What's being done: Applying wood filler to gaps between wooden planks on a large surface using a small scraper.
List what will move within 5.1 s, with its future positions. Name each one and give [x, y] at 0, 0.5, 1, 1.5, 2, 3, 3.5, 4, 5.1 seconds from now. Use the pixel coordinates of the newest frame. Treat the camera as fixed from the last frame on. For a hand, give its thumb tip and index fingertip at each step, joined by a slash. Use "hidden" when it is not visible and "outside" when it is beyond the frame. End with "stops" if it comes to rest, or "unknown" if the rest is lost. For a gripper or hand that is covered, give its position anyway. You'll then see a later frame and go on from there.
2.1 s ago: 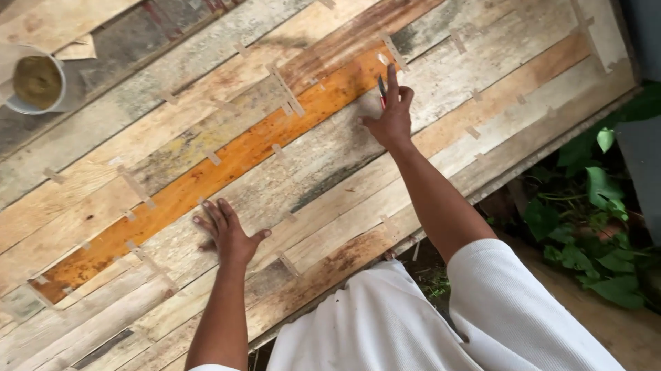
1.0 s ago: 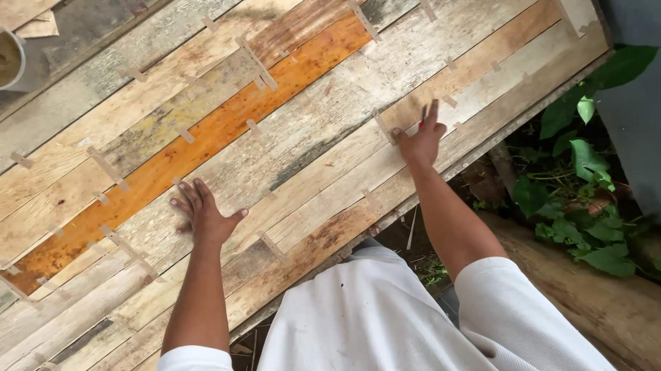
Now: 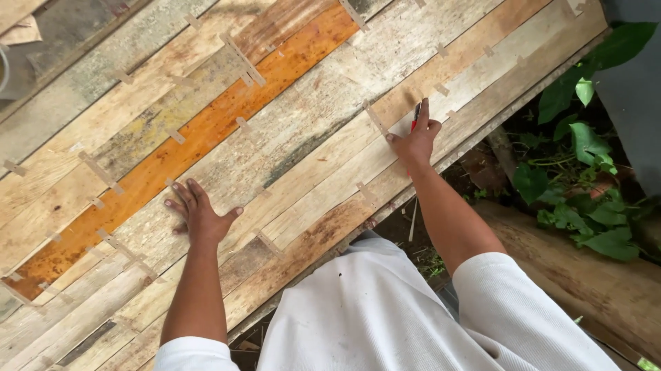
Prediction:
red utility knife: [415, 121] [444, 138] [427, 133] [434, 123] [435, 134] [353, 157] [324, 164] [333, 160] [257, 257]
small strip of brown paper tape: [420, 92] [451, 94] [435, 100] [441, 89] [440, 95] [334, 126] [303, 139] [314, 131] [223, 228]
left hand: [240, 209]/[189, 180] [240, 205]/[195, 182] [272, 213]/[221, 189] [285, 223]/[233, 199] [286, 235]/[238, 208] [269, 246]/[214, 251] [270, 239]/[217, 248] [270, 238]/[218, 246] [217, 317]/[201, 307]
right hand: [386, 139]/[427, 101] [416, 140]/[459, 104] [397, 144]/[445, 109] [402, 133]/[451, 100] [409, 140]/[450, 106] [334, 182]/[347, 127] [311, 194]/[312, 141] [330, 172]/[323, 134] [251, 269]/[235, 233]

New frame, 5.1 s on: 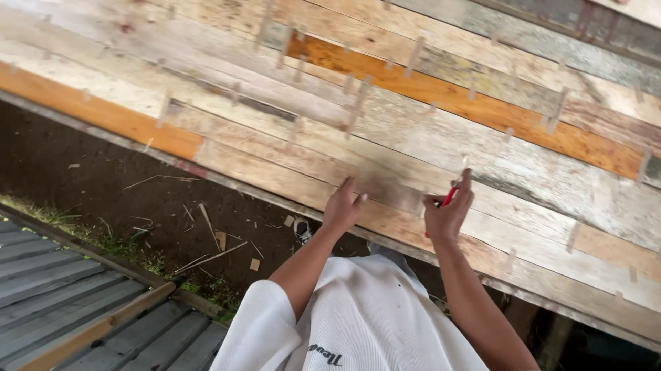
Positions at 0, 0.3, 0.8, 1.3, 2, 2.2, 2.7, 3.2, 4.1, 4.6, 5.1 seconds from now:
red utility knife: [448, 199] [305, 222] [262, 208] [183, 186] [132, 98] [123, 81] [116, 40] [111, 38] [215, 68] [391, 10] outside
small strip of brown paper tape: [466, 161] [292, 190] [221, 177] [152, 165] [48, 82] [37, 57] [42, 7] [86, 11] [166, 19] [305, 21] [328, 15]
left hand: [365, 195]/[354, 179] [254, 206]/[245, 192] [207, 216]/[203, 201] [160, 166]/[168, 163] [41, 81]/[51, 79] [37, 60]/[43, 58] [53, 33]/[35, 2] [82, 40]/[72, 10] [166, 48]/[167, 21] [296, 51]/[302, 17] [319, 46]/[324, 10]
right hand: [425, 200]/[471, 171] [277, 245]/[304, 190] [242, 210]/[248, 175] [159, 187]/[159, 171] [113, 86]/[122, 89] [106, 68]/[111, 67] [109, 43]/[117, 40] [100, 41]/[110, 35] [205, 50]/[225, 51] outside outside

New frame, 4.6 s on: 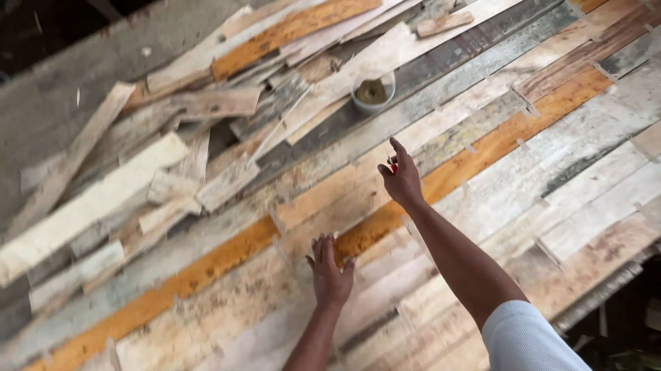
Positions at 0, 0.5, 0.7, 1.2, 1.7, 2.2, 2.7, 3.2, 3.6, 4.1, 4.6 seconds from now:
red utility knife: [395, 168] [378, 118] [379, 124] [323, 278] outside outside outside outside outside outside outside
clear plastic cup of brown filler: [373, 92] [373, 93] [372, 101] [298, 257] [231, 358] [223, 368] stops
small strip of brown paper tape: [335, 235] [335, 210] [325, 210] [231, 335] outside outside outside outside outside stops
left hand: [353, 261]/[330, 236] [354, 235]/[330, 211] [342, 230]/[319, 212] [256, 349]/[227, 336] outside outside outside outside outside outside outside
right hand: [383, 166]/[392, 140] [369, 111]/[376, 104] [372, 120]/[377, 118] [310, 282]/[318, 276] outside outside outside outside outside outside outside

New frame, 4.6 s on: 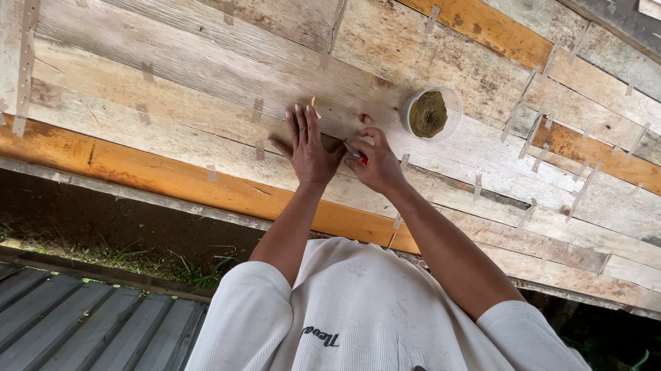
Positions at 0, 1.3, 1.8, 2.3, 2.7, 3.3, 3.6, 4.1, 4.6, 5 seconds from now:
red utility knife: [362, 159] [370, 142] [367, 138] [365, 126] [366, 126] [366, 126] [366, 125] [376, 123] [366, 130] [366, 130]
small strip of brown paper tape: [315, 105] [322, 98] [321, 87] stops
left hand: [346, 145]/[308, 105] [348, 142]/[317, 98] [344, 130]/[317, 85] [334, 127]/[314, 86] [332, 132]/[314, 88] [337, 136]/[319, 86] [336, 137]/[320, 87] [332, 141]/[318, 88] [333, 141]/[317, 89] [346, 137]/[316, 89]
right hand: [345, 161]/[349, 145] [355, 150]/[364, 127] [344, 147]/[366, 125] [358, 132]/[369, 125] [347, 135]/[367, 127] [349, 132]/[371, 124] [344, 136]/[370, 123] [355, 132]/[370, 124] [348, 138]/[367, 127] [362, 137]/[369, 127]

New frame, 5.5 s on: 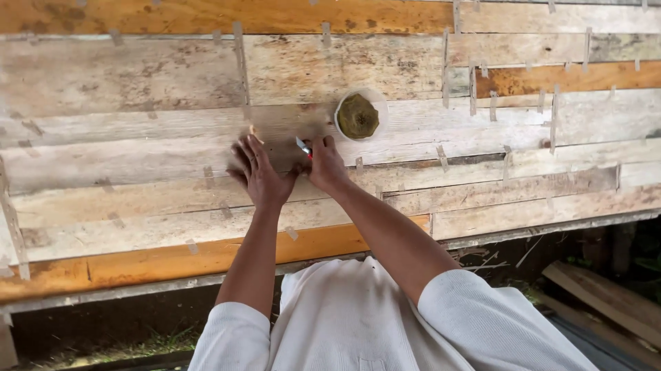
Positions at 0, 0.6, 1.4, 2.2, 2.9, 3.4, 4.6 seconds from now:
red utility knife: [310, 154] [323, 162] [418, 171] [460, 157] [509, 150] [520, 174] [558, 124]
small strip of brown paper tape: [254, 133] [258, 132] [296, 141] [333, 144] [343, 154] [332, 154] hidden
left hand: [301, 164]/[248, 135] [309, 164]/[251, 135] [336, 174]/[293, 144] [375, 167]/[325, 145] [379, 176]/[335, 157] [371, 174]/[326, 160] [421, 189]/[415, 152]
right hand: [302, 174]/[312, 150] [307, 178]/[315, 152] [405, 187]/[416, 176] [444, 163]/[456, 161] [500, 156]/[509, 156] [509, 160]/[511, 160] [559, 122]/[567, 108]

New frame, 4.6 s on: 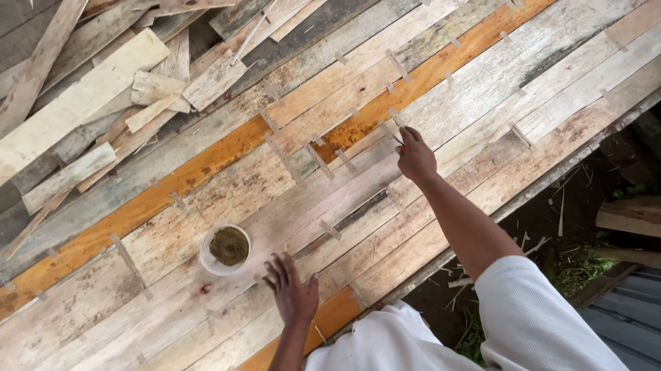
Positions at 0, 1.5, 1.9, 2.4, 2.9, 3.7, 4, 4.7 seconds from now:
red utility knife: [404, 147] [404, 78] [403, 77] [311, 182] [273, 222] [243, 225] [242, 223] [233, 227]
small strip of brown paper tape: hidden [313, 140] [324, 133] [283, 197] [253, 236] [215, 245] [214, 243] hidden
left hand: [316, 274]/[282, 253] [338, 173]/[314, 142] [345, 159]/[319, 134] [288, 209]/[279, 197] [240, 259]/[210, 261] [222, 245]/[209, 248] [221, 245]/[211, 247] [218, 255]/[197, 255]
right hand: [400, 147]/[403, 129] [391, 88]/[402, 86] [387, 89]/[404, 80] [290, 194]/[289, 184] [259, 232]/[262, 231] [226, 234]/[230, 228] [229, 232]/[232, 228] [226, 235]/[226, 225]

